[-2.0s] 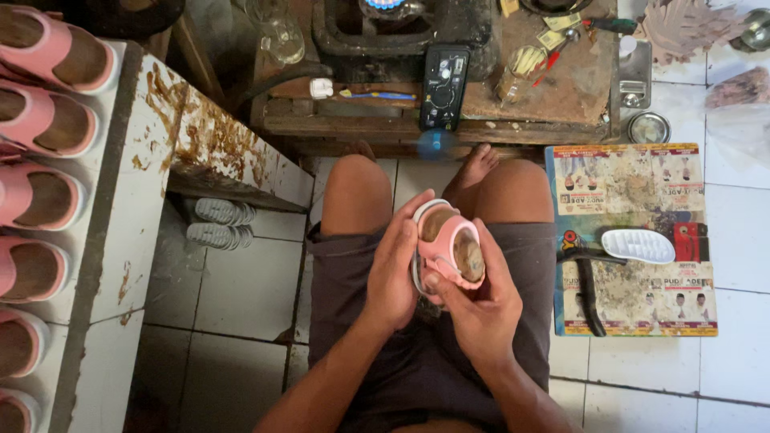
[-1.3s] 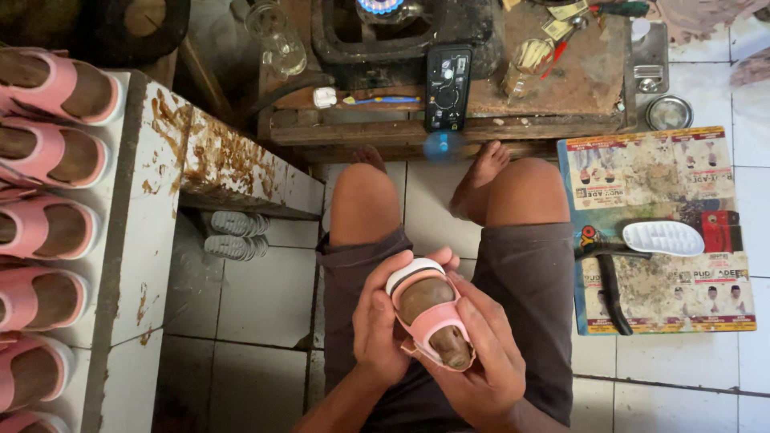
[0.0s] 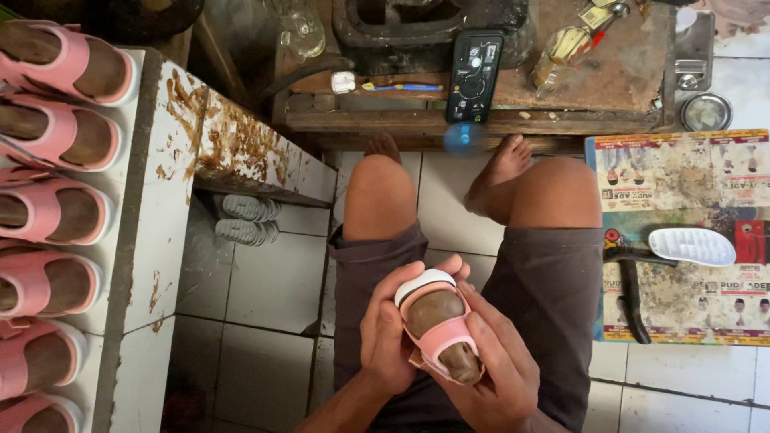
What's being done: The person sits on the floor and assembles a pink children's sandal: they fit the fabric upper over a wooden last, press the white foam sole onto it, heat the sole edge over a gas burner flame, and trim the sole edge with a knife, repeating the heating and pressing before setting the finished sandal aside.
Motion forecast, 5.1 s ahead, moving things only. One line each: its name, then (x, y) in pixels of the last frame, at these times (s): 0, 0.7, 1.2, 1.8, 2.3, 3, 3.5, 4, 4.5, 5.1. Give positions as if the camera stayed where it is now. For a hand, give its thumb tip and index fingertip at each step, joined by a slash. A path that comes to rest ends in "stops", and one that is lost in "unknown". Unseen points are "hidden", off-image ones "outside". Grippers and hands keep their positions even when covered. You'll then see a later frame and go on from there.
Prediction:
pink sandal with white sole on a wooden last: (439, 326) (437, 328) (439, 326) (442, 322) (441, 322) (503, 362) (499, 388) (485, 385) (484, 394) (483, 394)
left hand: (384, 309)/(421, 268) (382, 311)/(417, 270) (381, 311)/(419, 274) (385, 306)/(418, 269) (387, 317)/(413, 276) (455, 375)/(485, 317) (458, 346)/(495, 331) (452, 347)/(476, 346) (447, 353)/(473, 351) (474, 411)/(487, 365)
right hand: (410, 351)/(470, 312) (409, 354)/(466, 311) (410, 351)/(469, 304) (412, 343)/(469, 291) (416, 348)/(465, 291) (531, 370)/(502, 389) (522, 407)/(522, 356) (491, 390)/(508, 344) (488, 392)/(504, 352) (481, 404)/(520, 332)

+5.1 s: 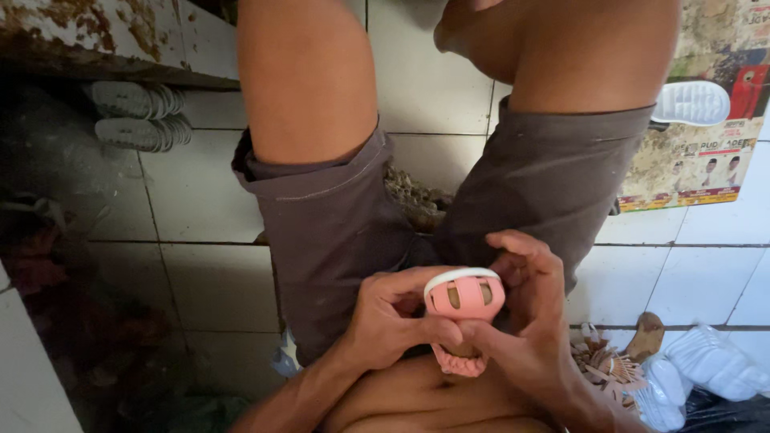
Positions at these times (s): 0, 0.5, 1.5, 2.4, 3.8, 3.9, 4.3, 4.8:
pink sandal with white sole on a wooden last: (463, 313) (435, 265) (485, 64) (445, 199) (445, 254) (446, 254) (445, 247) (504, 266)
left hand: (455, 336)/(466, 279) (432, 260)/(436, 184) (532, 91)/outside (381, 215)/(412, 78) (454, 282)/(453, 184) (448, 273)/(453, 179) (460, 279)/(446, 166) (540, 329)/(555, 290)
right hand: (460, 321)/(506, 239) (463, 365)/(426, 264) (536, 91)/(564, 27) (436, 290)/(445, 211) (492, 238)/(499, 191) (497, 238)/(501, 191) (503, 234)/(509, 203) (577, 203)/(592, 149)

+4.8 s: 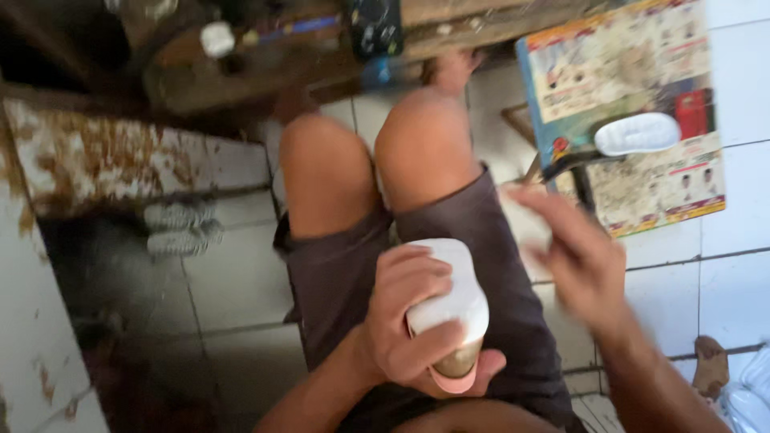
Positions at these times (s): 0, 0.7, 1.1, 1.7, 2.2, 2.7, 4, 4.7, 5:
pink sandal with white sole on a wooden last: (450, 310) (422, 264) (412, 251) (413, 249) (413, 248) (413, 244) (431, 277) (427, 265) (422, 258)
black cobbler's hammer: (580, 178) (588, 213) (530, 216) (543, 258) (556, 288) (558, 300) (545, 211) (560, 281) (555, 277)
left hand: (501, 360)/(471, 323) (406, 256)/(415, 201) (407, 242)/(417, 198) (394, 238)/(414, 192) (387, 233)/(408, 191) (363, 210)/(388, 182) (449, 263)/(444, 244) (425, 230)/(433, 225) (419, 224)/(428, 218)
right hand: (532, 244)/(528, 200) (570, 197)/(532, 181) (477, 234)/(456, 213) (496, 278)/(472, 255) (513, 307)/(490, 278) (529, 313)/(495, 284) (509, 248)/(480, 238) (507, 302)/(487, 275) (516, 301)/(492, 277)

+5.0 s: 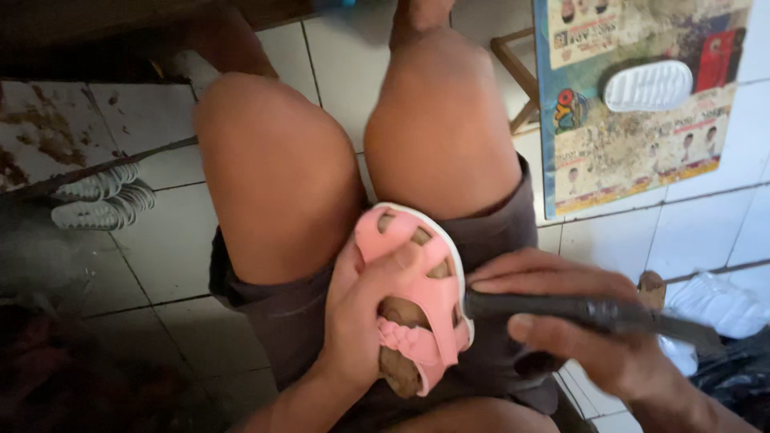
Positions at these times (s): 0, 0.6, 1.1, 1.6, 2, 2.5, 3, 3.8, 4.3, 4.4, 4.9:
pink sandal with white sole on a wooden last: (414, 295) (405, 280) (400, 284) (404, 293) (410, 292) (405, 284) (410, 291) (444, 291) (440, 283) (434, 291) (348, 201)
black cobbler's hammer: (577, 315) (586, 351) (575, 311) (589, 288) (586, 313) (572, 324) (574, 274) (619, 224) (616, 264) (630, 250) (568, 296)
left hand: (411, 252)/(419, 232) (400, 247)/(405, 217) (411, 252)/(415, 227) (419, 257)/(414, 230) (416, 240)/(418, 219) (420, 256)/(415, 227) (435, 287)/(416, 251) (475, 321)/(444, 269) (480, 315)/(446, 264) (475, 328)/(455, 280) (351, 204)/(292, 149)
right hand: (524, 332)/(494, 297) (499, 337)/(482, 305) (509, 306)/(494, 266) (503, 287)/(483, 250) (498, 291)/(486, 254) (508, 315)/(495, 277) (535, 274)/(492, 250) (546, 282)/(495, 256) (525, 297)/(490, 267) (572, 302)/(519, 264) (551, 297)/(503, 275)

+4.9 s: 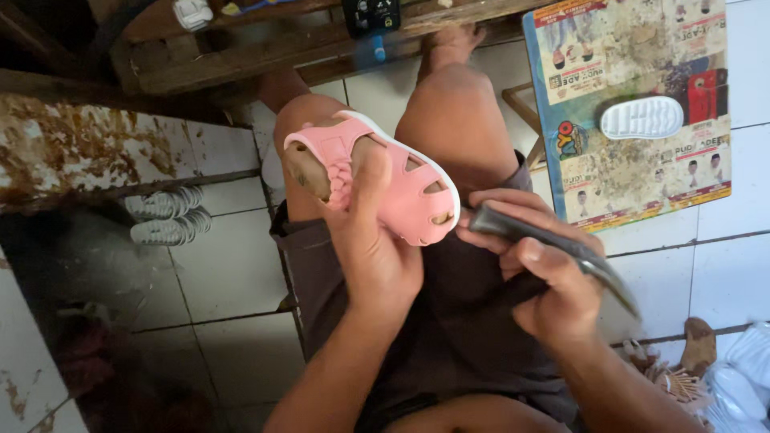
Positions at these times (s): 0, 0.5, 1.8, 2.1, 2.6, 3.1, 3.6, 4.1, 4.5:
pink sandal with white sole on a wooden last: (373, 178) (363, 161) (373, 168) (372, 171) (383, 188) (397, 166) (395, 212) (391, 204) (391, 201)
black cobbler's hammer: (550, 250) (541, 231) (556, 231) (564, 233) (561, 216) (560, 199) (568, 229) (548, 206) (534, 187)
left hand: (375, 172)/(334, 143) (386, 143)/(349, 121) (399, 167)/(314, 125) (408, 183)/(314, 130) (433, 199)/(334, 145) (459, 218)/(362, 123) (390, 213)/(368, 158) (397, 213)/(383, 146) (397, 219)/(395, 149)
right hand: (532, 244)/(499, 243) (500, 220)/(476, 198) (525, 244)/(491, 219) (504, 259)/(480, 228) (519, 238)/(488, 221) (494, 226)/(479, 196) (523, 245)/(493, 223) (496, 238)/(471, 212) (483, 225)/(454, 198)

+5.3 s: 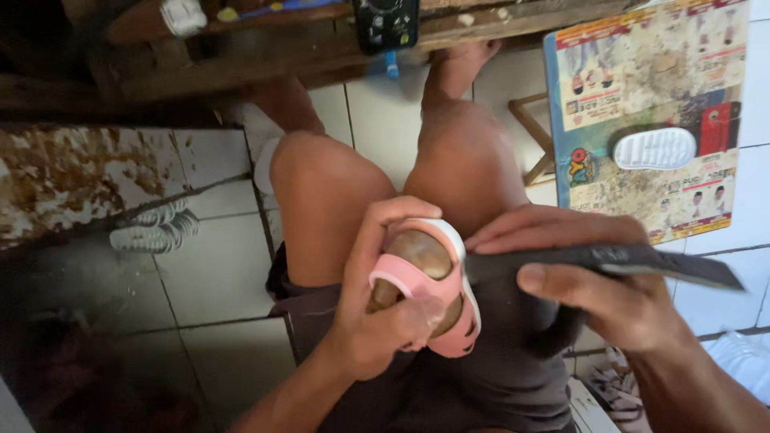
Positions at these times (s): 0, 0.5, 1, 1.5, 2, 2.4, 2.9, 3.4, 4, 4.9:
pink sandal with white sole on a wooden last: (425, 286) (460, 308) (521, 324) (533, 349) (525, 407) (577, 394) (596, 270) (601, 257) (543, 305) (595, 225)
black cobbler's hammer: (593, 265) (630, 220) (613, 231) (677, 303) (677, 303) (677, 303) (677, 303) (677, 303) (677, 303) hidden
left hand: (424, 309)/(427, 214) (490, 389)/(469, 240) (575, 420)/(531, 251) outside/(554, 273) outside/(566, 381) (499, 399)/(476, 233) (620, 312)/(636, 213) (601, 289)/(624, 200) (592, 389)/(564, 269) (522, 312)/(478, 212)
right hand: (533, 282)/(492, 254) (586, 203)/(552, 200) (574, 224)/(601, 182) (515, 411)/(594, 325) outside/(517, 312) outside (621, 278)/(640, 158) (583, 279)/(607, 187) (515, 316)/(591, 299) (592, 268)/(629, 241)

